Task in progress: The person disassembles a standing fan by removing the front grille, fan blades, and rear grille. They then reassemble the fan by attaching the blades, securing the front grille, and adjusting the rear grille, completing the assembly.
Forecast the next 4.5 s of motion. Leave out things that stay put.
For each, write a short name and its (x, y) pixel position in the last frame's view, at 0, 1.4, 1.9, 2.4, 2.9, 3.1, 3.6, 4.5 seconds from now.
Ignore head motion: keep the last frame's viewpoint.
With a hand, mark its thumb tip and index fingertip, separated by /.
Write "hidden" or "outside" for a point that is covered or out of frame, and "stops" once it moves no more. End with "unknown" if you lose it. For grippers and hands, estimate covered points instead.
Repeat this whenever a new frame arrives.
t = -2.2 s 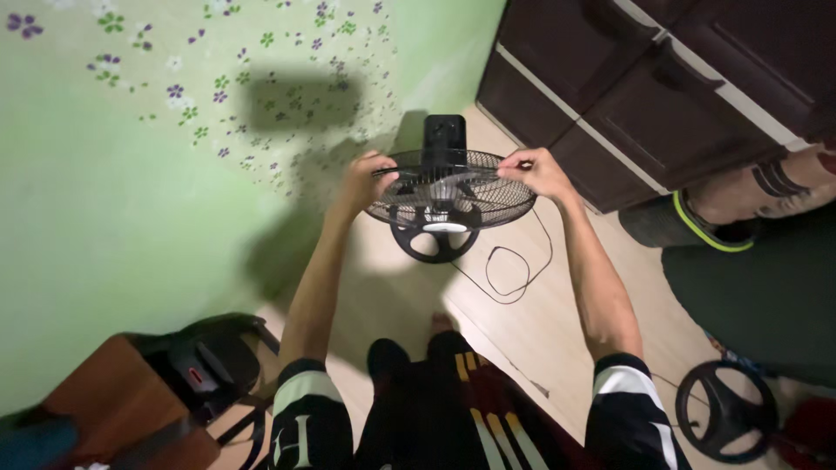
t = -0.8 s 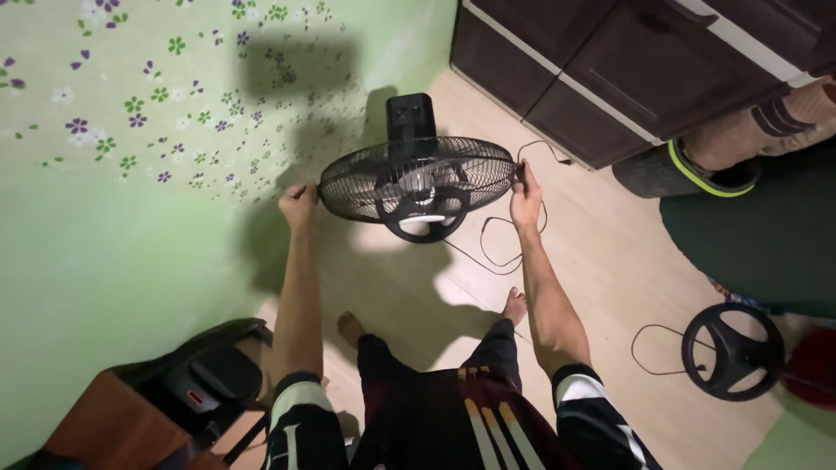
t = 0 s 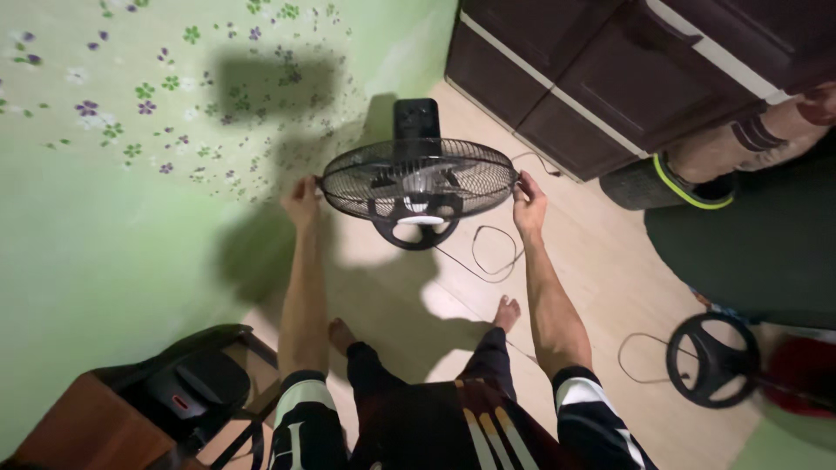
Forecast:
black standing fan with white grille badge: (418, 181) (425, 191) (428, 187) (427, 172) (435, 178) (434, 178) (426, 182) (437, 198)
left hand: (309, 173)/(315, 173) (316, 200)/(326, 195) (333, 213)/(345, 202) (354, 220)/(363, 211) (363, 224)/(364, 213) (367, 221)/(363, 215) (376, 223)/(363, 214) (350, 228)/(351, 214)
right hand: (518, 188)/(524, 170) (516, 191)/(519, 170) (513, 202)/(502, 191) (488, 209)/(465, 206) (487, 212)/(470, 210) (485, 211)/(472, 207) (485, 208)/(468, 204) (494, 209)/(473, 206)

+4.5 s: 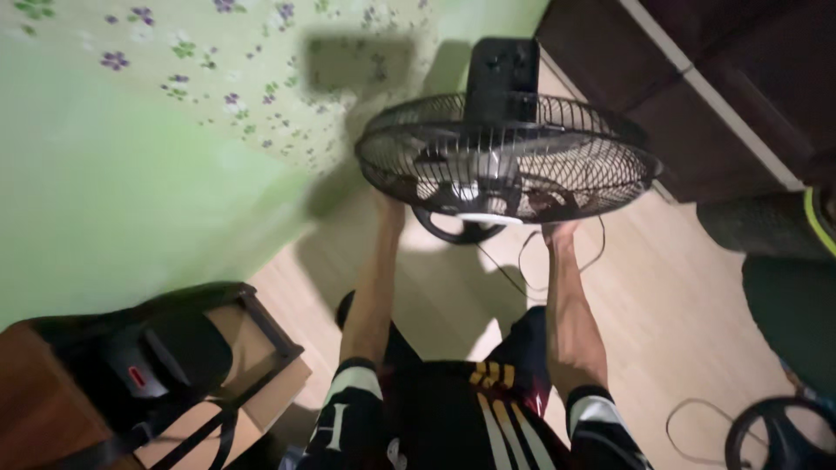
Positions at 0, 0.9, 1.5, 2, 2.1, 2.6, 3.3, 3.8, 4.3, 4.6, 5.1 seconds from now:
black standing fan with white grille badge: (499, 159) (509, 161) (534, 169) (520, 176) (519, 176) (515, 177) (451, 110) stops
left hand: (375, 172)/(380, 154) (386, 84)/(387, 64) (530, 147)/(507, 108) (535, 137)/(510, 103) (533, 130)/(508, 103) (528, 139)/(507, 107) (411, 299)/(411, 293) (431, 441)/(429, 435) (440, 439)/(435, 430) (440, 462)/(437, 466) (434, 449)/(429, 438)
right hand: (586, 188)/(552, 179) (670, 160)/(656, 148) (594, 139)/(575, 124) (599, 132)/(598, 98) (596, 128)/(589, 102) (601, 131)/(592, 103) (602, 257)/(621, 214) (591, 368)/(584, 344) (552, 447)/(548, 430) (560, 452)/(550, 435) (553, 450)/(547, 435)

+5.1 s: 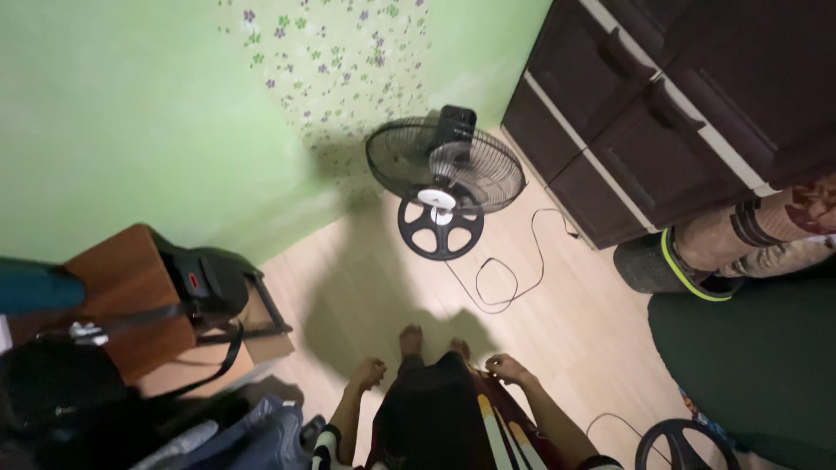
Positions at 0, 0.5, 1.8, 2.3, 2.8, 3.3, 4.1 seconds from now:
left hand: (393, 361)/(390, 359) (388, 331)/(386, 330) (587, 417)/(580, 417) (615, 416)/(609, 414) (642, 435)/(634, 429) (636, 434)/(625, 426) (653, 453)/(640, 440)
right hand: (480, 364)/(480, 361) (473, 338)/(473, 337) outside outside outside outside outside

